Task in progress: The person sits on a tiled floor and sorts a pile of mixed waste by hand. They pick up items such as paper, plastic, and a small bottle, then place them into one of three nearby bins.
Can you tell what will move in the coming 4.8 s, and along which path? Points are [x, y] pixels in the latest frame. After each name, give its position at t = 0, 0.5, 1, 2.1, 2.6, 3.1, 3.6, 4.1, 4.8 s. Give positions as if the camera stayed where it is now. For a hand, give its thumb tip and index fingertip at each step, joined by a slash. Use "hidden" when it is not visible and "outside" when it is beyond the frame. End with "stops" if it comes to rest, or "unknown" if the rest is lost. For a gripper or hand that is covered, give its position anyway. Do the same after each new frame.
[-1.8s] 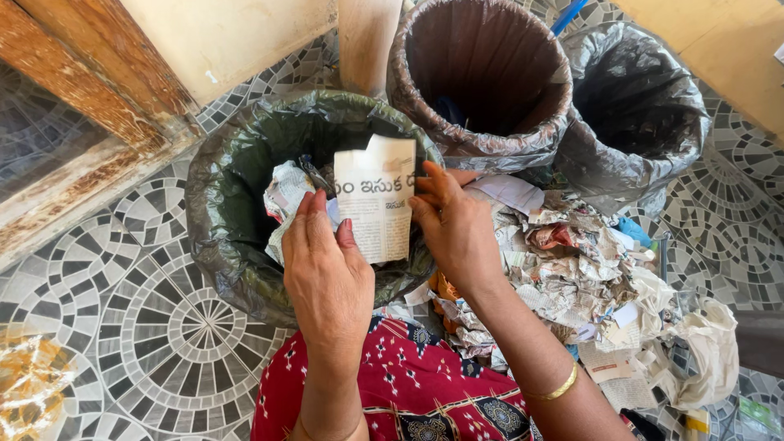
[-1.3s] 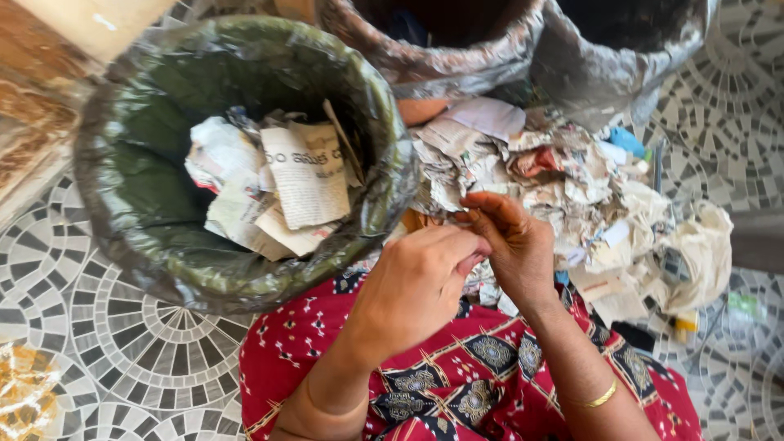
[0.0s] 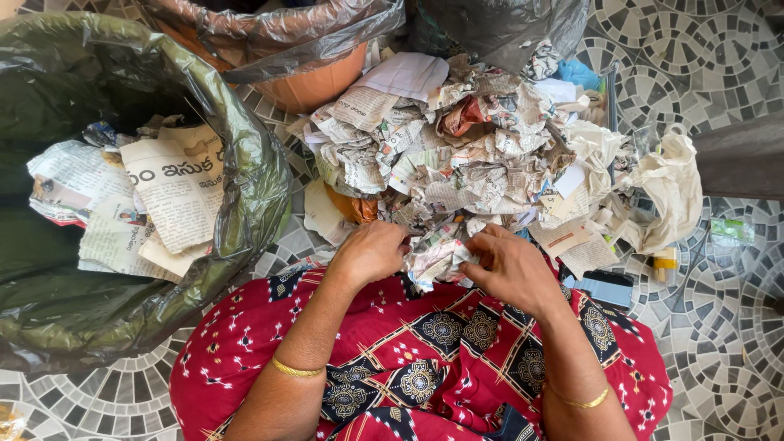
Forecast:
large crumpled newspaper with red print: [439, 254] [531, 214] [534, 216] [396, 243] [379, 244] [378, 249] [374, 242] [391, 231] [413, 223]
left hand: [403, 250]/[402, 245] [417, 260]/[416, 229] [428, 250]/[438, 243] [401, 229]/[402, 187] [379, 227]/[378, 178] [379, 216]/[372, 182] [354, 189]/[341, 178] [348, 194]/[355, 186] [378, 192]/[372, 177]
right hand: [466, 267]/[473, 254] [541, 243]/[525, 208] [579, 233]/[558, 209] [399, 282]/[391, 260] [418, 257]/[425, 221] [399, 271]/[392, 240] [478, 249]/[479, 254] [487, 253]/[496, 252] [416, 275]/[425, 224]

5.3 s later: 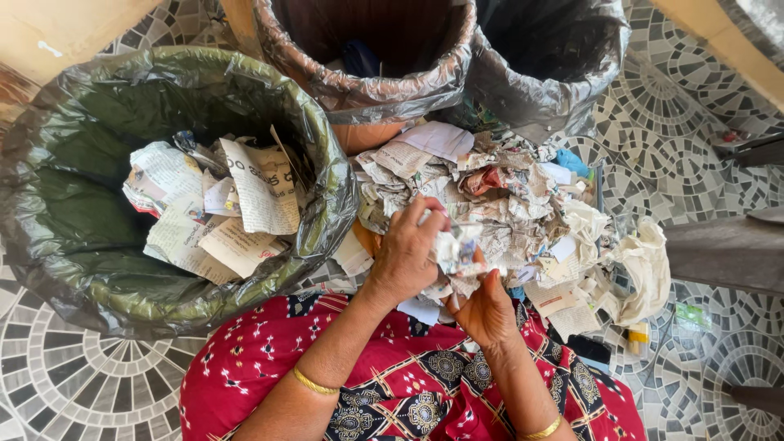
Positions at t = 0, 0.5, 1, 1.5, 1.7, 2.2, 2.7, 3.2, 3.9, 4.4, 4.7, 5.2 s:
large crumpled newspaper with red print: [456, 257] [484, 242] [486, 224] [410, 192] [348, 162] [287, 176] [270, 178] [256, 175] stops
left hand: [442, 245]/[445, 227] [455, 276]/[469, 232] [453, 271]/[455, 216] [367, 248]/[345, 183] [295, 244]/[224, 176] [225, 250]/[199, 210] [221, 240]/[202, 206] [268, 234]/[270, 206] [383, 245]/[388, 247] [361, 289]/[351, 275] [377, 344]/[363, 324] [381, 322]/[374, 309]
right hand: [498, 265]/[471, 245] [480, 262]/[487, 246] [491, 251]/[505, 228] [424, 217]/[477, 139] [342, 186]/[352, 115] [306, 219]/[280, 183] [327, 237]/[291, 183] [290, 205]/[262, 157] [446, 281]/[439, 256] [412, 343]/[412, 314] [412, 336]/[417, 337] [421, 320]/[439, 296]

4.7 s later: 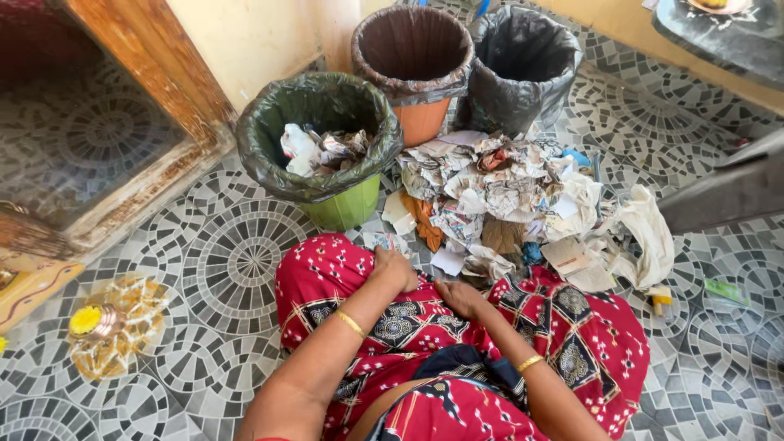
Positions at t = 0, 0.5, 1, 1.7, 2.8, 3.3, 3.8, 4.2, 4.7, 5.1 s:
small white paper slip: [448, 261] [448, 261] [440, 259] [427, 218] [324, 178] stops
small printed newspaper scrap: [386, 243] [386, 243] [386, 243] [386, 243] [386, 243] [386, 243] [400, 255] [425, 235] [442, 225] [449, 218]
left hand: [409, 274]/[400, 267] [414, 269]/[409, 264] [429, 259]/[426, 256] [409, 214]/[412, 212] [372, 209]/[377, 201] [390, 258]/[391, 255] [392, 252]/[394, 246] [425, 235]/[424, 232] [441, 230]/[435, 221] [444, 228]/[444, 216]
right hand: [437, 277]/[445, 289] [447, 273]/[461, 255] [448, 264]/[450, 264] [442, 221]/[441, 215] [406, 217]/[403, 210] [425, 290]/[418, 282] [426, 272]/[423, 269] [426, 250]/[432, 233] [453, 237]/[451, 231] [459, 229]/[457, 224]

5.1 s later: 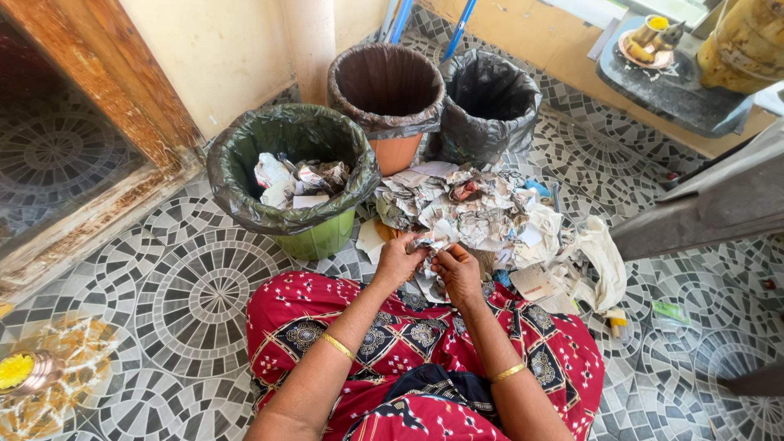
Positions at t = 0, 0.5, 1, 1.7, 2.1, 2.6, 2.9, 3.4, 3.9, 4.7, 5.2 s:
small printed newspaper scrap: [432, 240] [414, 221] [356, 163] [295, 163] [312, 156] stops
cream paper card: [370, 239] [370, 239] [370, 239] [370, 239] [370, 239] [370, 239] [370, 239] [370, 239] [374, 239] [399, 233] [354, 172]
left hand: [427, 250]/[426, 238] [414, 228]/[415, 220] [363, 178]/[357, 168] [308, 187]/[293, 168] [307, 185]/[293, 169] [335, 183]/[330, 173] [393, 219]/[391, 214] [371, 246]/[366, 244] [372, 241]/[371, 237] [394, 246]/[392, 240] [341, 189]/[334, 178]
right hand: [442, 250]/[439, 246] [439, 227]/[424, 224] [374, 175]/[367, 173] [315, 169]/[318, 153] [335, 149]/[330, 129] [413, 209]/[412, 197] [415, 220]/[415, 207] [413, 241]/[411, 232] [412, 244]/[408, 235] [416, 245]/[414, 236] [373, 184]/[374, 171]

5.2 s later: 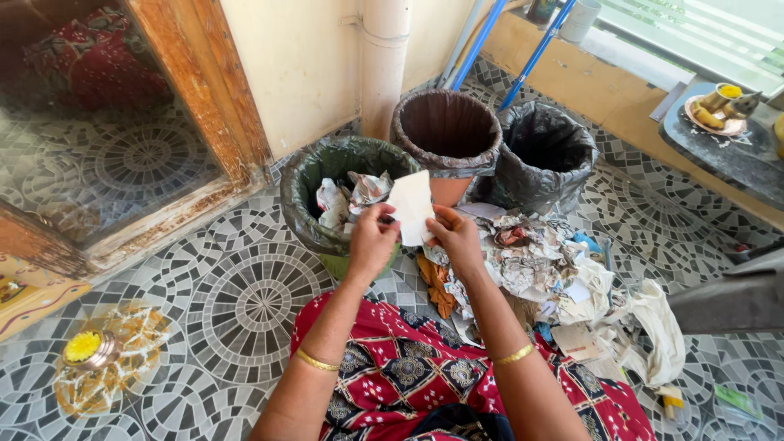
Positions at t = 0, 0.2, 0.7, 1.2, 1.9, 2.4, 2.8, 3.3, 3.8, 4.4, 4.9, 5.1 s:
cream paper card: [412, 207] [371, 190] [346, 224] stops
small crumpled newspaper wad: hidden hidden hidden hidden hidden hidden [496, 322] [496, 322] [486, 312] [494, 301] [486, 297] [484, 301]
left hand: [399, 223]/[393, 212] [340, 206]/[331, 192] [336, 217]/[322, 192] [349, 221]/[326, 192] [338, 219]/[322, 193] [356, 211]/[342, 195] [445, 262]/[442, 258] [449, 311]/[446, 308] [460, 324]/[461, 316] [475, 303]/[482, 298] [469, 291]/[474, 286] [461, 288]/[463, 280]
right hand: [429, 221]/[430, 207] [387, 198]/[389, 187] [356, 213]/[358, 176] [359, 250]/[343, 224] [366, 235]/[350, 219] [412, 204]/[409, 192] [472, 266]/[465, 254] [510, 314]/[513, 304] [496, 323]/[496, 314] [502, 296]/[499, 286] [495, 297]/[495, 282] [492, 300]/[491, 288]

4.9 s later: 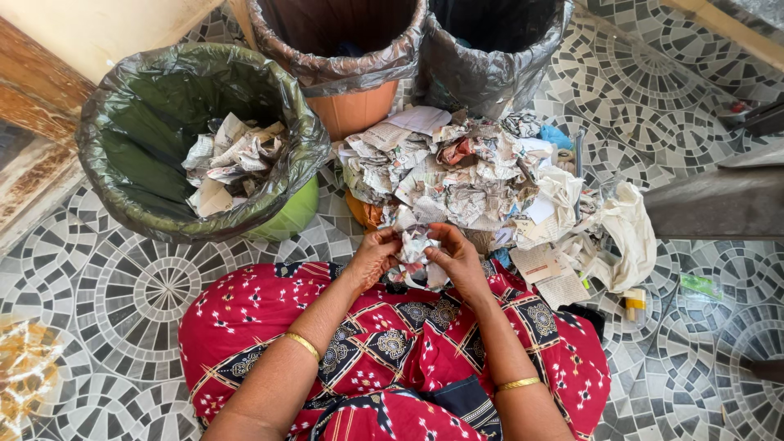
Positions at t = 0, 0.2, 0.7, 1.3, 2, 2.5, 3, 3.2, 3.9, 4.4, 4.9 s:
small crumpled newspaper wad: [414, 255] [414, 258] [416, 265] [414, 259] [418, 261] [404, 272] [411, 294] [379, 291] [214, 148] [251, 167] [256, 165]
left hand: [401, 242]/[407, 234] [393, 237]/[394, 227] [411, 251]/[414, 245] [412, 253]/[414, 241] [421, 257]/[416, 245] [403, 252]/[395, 242] [420, 288]/[409, 271] [393, 266]/[384, 257] [265, 236]/[225, 172] [256, 236]/[224, 210] [256, 236]/[221, 208]
right hand: [427, 252]/[427, 232] [423, 255]/[424, 238] [417, 263]/[416, 257] [418, 261]/[421, 243] [423, 254]/[429, 246] [412, 288]/[409, 263] [424, 290]/[427, 271] [396, 312]/[402, 273] [262, 151]/[242, 133] [283, 172]/[280, 168] [297, 173]/[294, 169]

